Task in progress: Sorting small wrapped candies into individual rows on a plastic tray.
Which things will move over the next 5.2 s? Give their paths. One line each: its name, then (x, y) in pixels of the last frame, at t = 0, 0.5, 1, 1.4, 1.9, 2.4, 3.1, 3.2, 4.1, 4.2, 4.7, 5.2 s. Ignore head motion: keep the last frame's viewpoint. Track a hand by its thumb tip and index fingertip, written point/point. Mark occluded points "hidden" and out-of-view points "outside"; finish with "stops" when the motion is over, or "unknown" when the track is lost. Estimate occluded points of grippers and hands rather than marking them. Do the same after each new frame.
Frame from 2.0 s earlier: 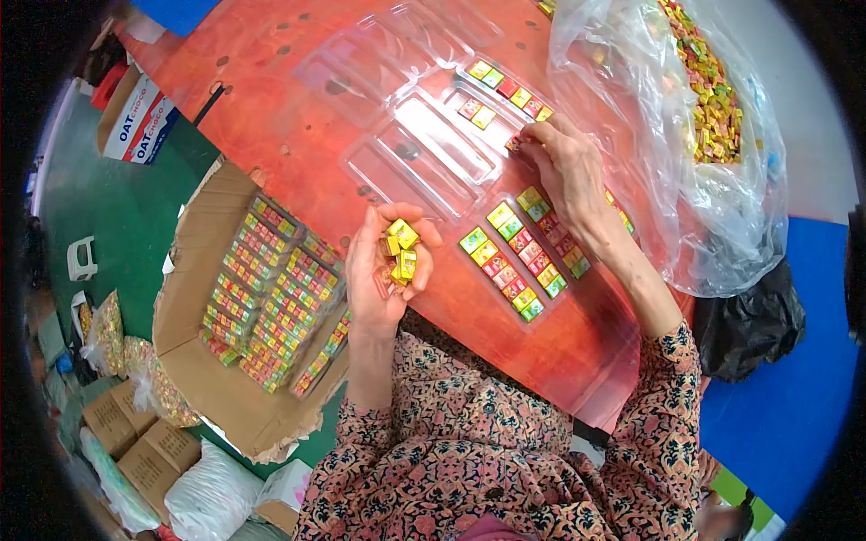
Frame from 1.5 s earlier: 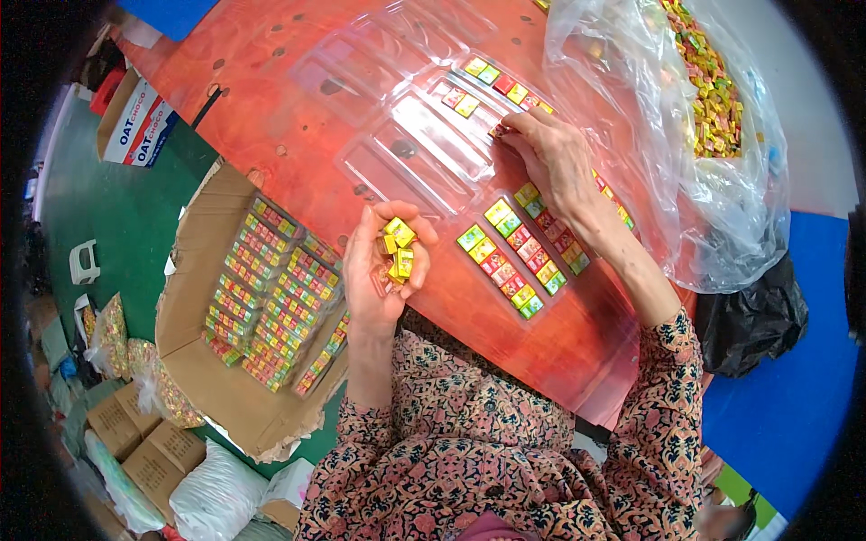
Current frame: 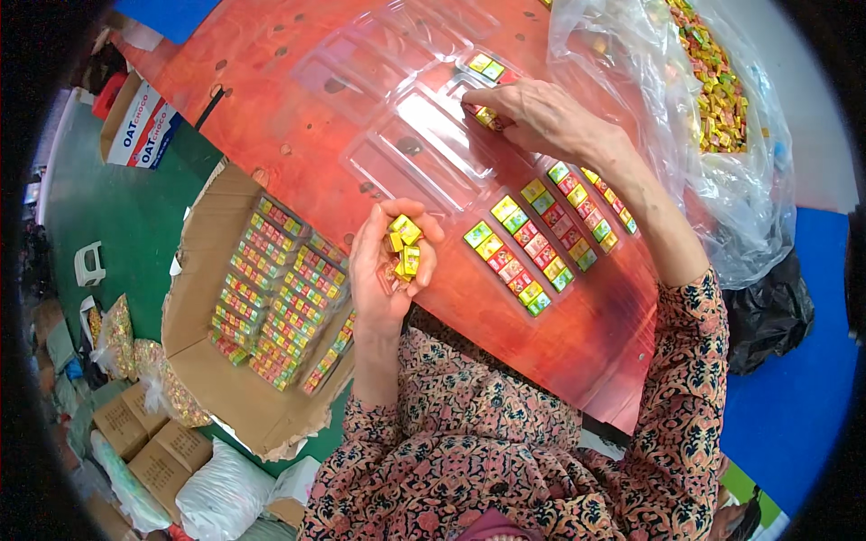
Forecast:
handful of yellow and pink wrapped candies: (403, 249) (401, 250) (400, 250) (399, 249) (398, 249) (400, 251) (402, 252) (403, 257) (398, 262) (398, 261) (395, 259) (383, 251)
green wrapped candy: hidden (530, 130) (509, 145) stops
yellow wrapped candy: hidden hidden hidden hidden hidden hidden (409, 226) (403, 232) (459, 97) (461, 98) (464, 103) (468, 100)
right hand: (503, 121)/(472, 96) (530, 133)/(525, 106) (519, 137)/(521, 126) (525, 132)/(525, 123) (529, 140)/(519, 116) (518, 129)/(473, 94) (439, 219)/(425, 196) (420, 230)/(406, 210) (471, 89)/(471, 79) (471, 90)/(470, 80) (479, 94)/(472, 85) (446, 178)/(440, 169)

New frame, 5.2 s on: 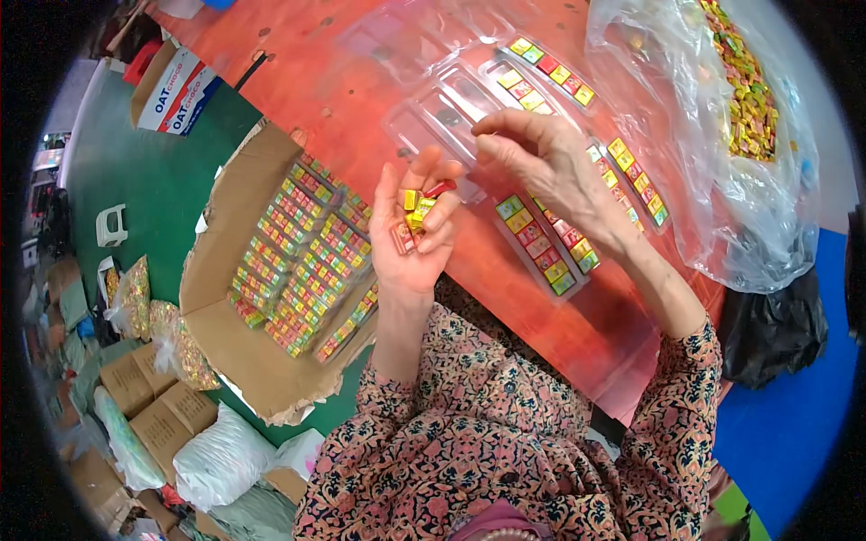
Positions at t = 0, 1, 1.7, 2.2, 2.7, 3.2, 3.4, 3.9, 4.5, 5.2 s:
handful of yellow and pink wrapped candies: (415, 214) (447, 214) (429, 223) (397, 212) (406, 217) (427, 212) (426, 215) (434, 214) (433, 215) (429, 243)
green and yellow wrapped candy: hidden hidden hidden hidden hidden hidden (675, 15) (495, 71) stops
red wrapped candy: (438, 189) (453, 184) (445, 182) (405, 180) (410, 187) (433, 183) (431, 186) (439, 184) (439, 185) hidden
left hand: (382, 168)/(432, 146) (421, 169)/(469, 143) (419, 182)/(446, 178) (389, 176)/(407, 179) (393, 181)/(411, 182) (407, 182)/(429, 181) (410, 182)/(433, 180) (417, 180)/(434, 185) (416, 178)/(436, 182) (411, 199)/(437, 199)
right hand: (483, 147)/(478, 140) (476, 181)/(471, 191) (465, 193)/(478, 180) (752, 115)/(752, 108) (726, 46)/(724, 33) (743, 42)/(748, 35) (678, 26)/(679, 8) (506, 70)/(488, 63) (524, 74)/(510, 65) (492, 163)/(487, 155)

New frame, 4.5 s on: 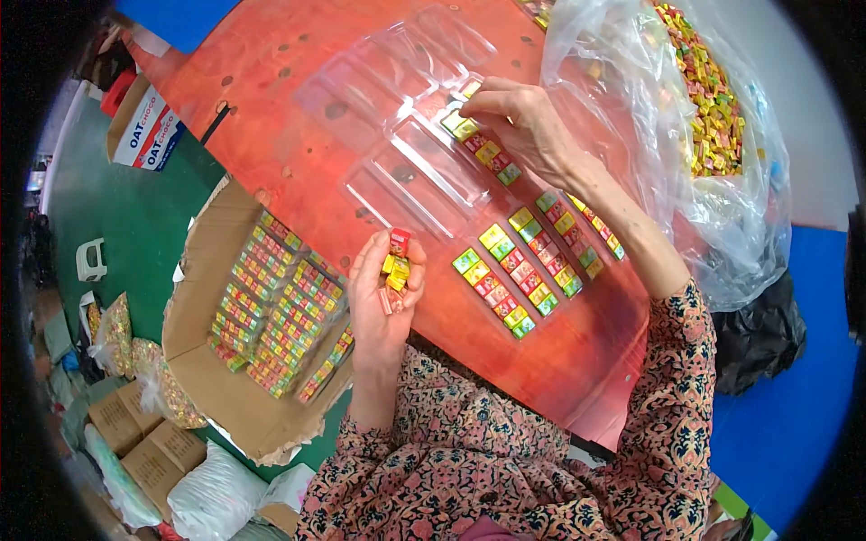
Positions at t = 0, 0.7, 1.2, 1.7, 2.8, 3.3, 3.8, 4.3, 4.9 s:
handful of yellow and pink wrapped candies: (395, 272) (393, 299) (367, 286) (368, 288) hidden hidden hidden hidden hidden
yellow wrapped candy: hidden (427, 246) (440, 163) (436, 170) (450, 172) stops
red wrapped candy: (399, 242) hidden hidden hidden hidden (434, 159) (435, 159) (426, 164) (437, 156)
left hand: (377, 236)/(396, 240) (373, 257)/(398, 257) (335, 252)/(373, 236) (339, 250)/(381, 235) (383, 173)/(389, 167) (425, 149)/(423, 140) (434, 152)/(422, 146) (417, 157)/(414, 154) (414, 143)/(415, 144)
right hand: (480, 122)/(466, 112) (446, 225)/(443, 216) (451, 150)/(452, 145) (445, 155)/(446, 145) (462, 171)/(462, 163) (458, 173)/(450, 162) (587, 101)/(579, 83) (587, 98)/(589, 77) (468, 178)/(464, 170)

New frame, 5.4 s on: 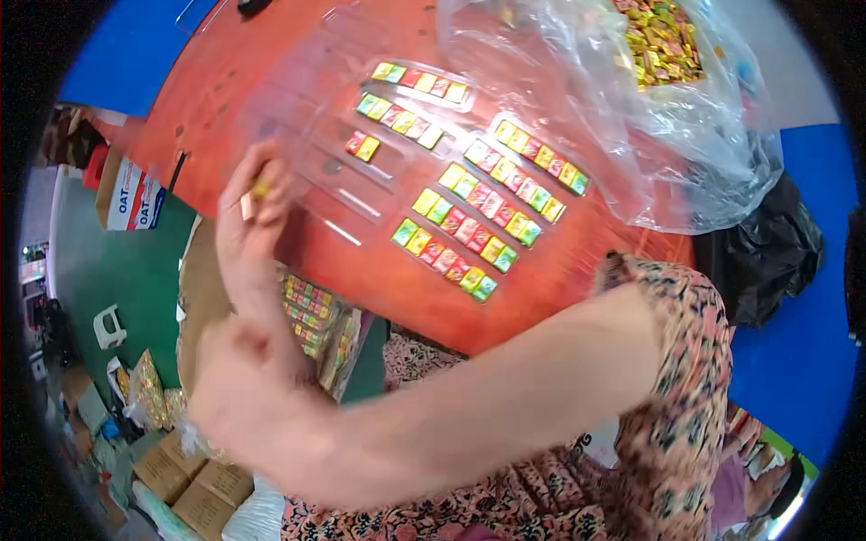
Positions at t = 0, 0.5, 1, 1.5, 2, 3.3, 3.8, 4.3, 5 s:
handful of yellow and pink wrapped candies: (256, 196) (283, 246) (340, 250) (350, 273) (349, 292) (319, 281) stops
yellow wrapped candy: hidden hidden (346, 204) (355, 223) (363, 243) (351, 127) (349, 132) (352, 135) (350, 128)
left hand: (259, 155)/(273, 150) (254, 225)/(280, 198) (295, 213)/(348, 179) (324, 233)/(353, 219) (339, 245)/(351, 234) (320, 246)/(331, 234) (321, 245)/(331, 236) (318, 245)/(329, 236) (306, 243)/(324, 236)
right hand: (434, 289)/(424, 287) (485, 277)/(464, 273) (380, 190)/(362, 174) (367, 231)/(373, 211) (369, 253)/(371, 233) (360, 126)/(356, 119) (355, 127)/(363, 121) (358, 121)/(361, 114) (386, 134)/(395, 128)

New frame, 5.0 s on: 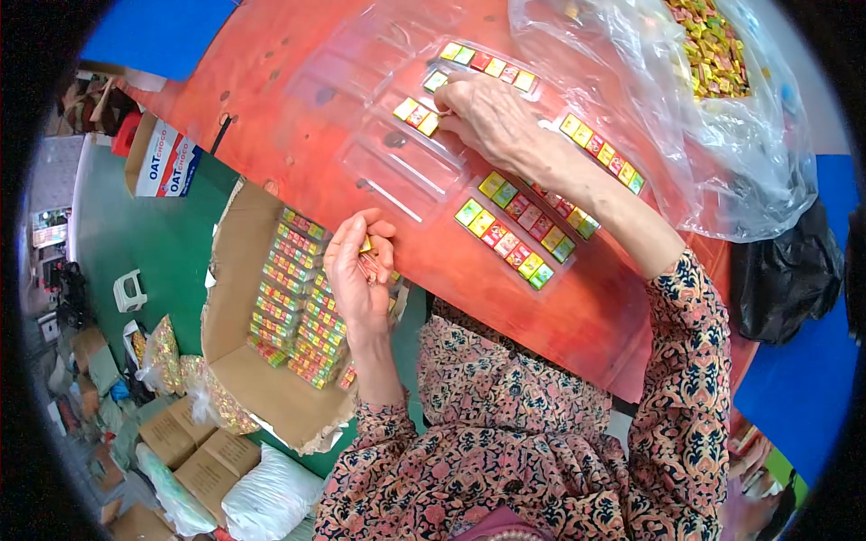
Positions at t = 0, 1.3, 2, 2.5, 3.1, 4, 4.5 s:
handful of yellow and pink wrapped candies: (369, 257) (419, 264) (421, 247) (370, 235) (407, 163) (411, 218) (381, 187)
left hand: (353, 220)/(373, 214) (412, 233)/(428, 214) (412, 221)/(422, 221) (353, 223)/(363, 216) (393, 168)/(397, 156) (371, 179)/(411, 166) (361, 175)/(379, 166)
right hand: (444, 116)/(452, 110) (452, 237)/(441, 219) (574, 117)/(563, 98) outside outside outside outside

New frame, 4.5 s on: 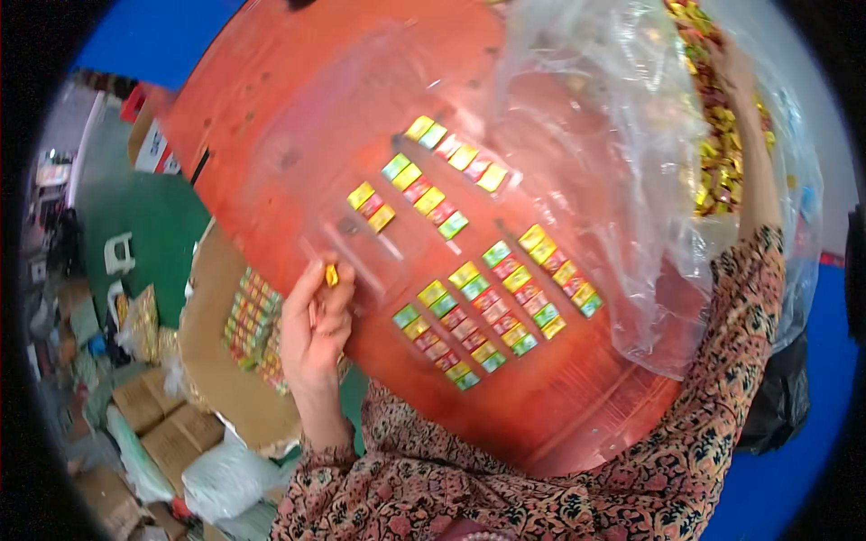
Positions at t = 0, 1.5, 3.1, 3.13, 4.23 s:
left hand: (313, 267)/(329, 260) (368, 189)/(362, 184) (365, 193)/(364, 184) (364, 194)/(363, 187) (344, 191)/(349, 186)
right hand: (707, 37)/(712, 34) (412, 231)/(426, 223) (422, 239)/(429, 229) stops

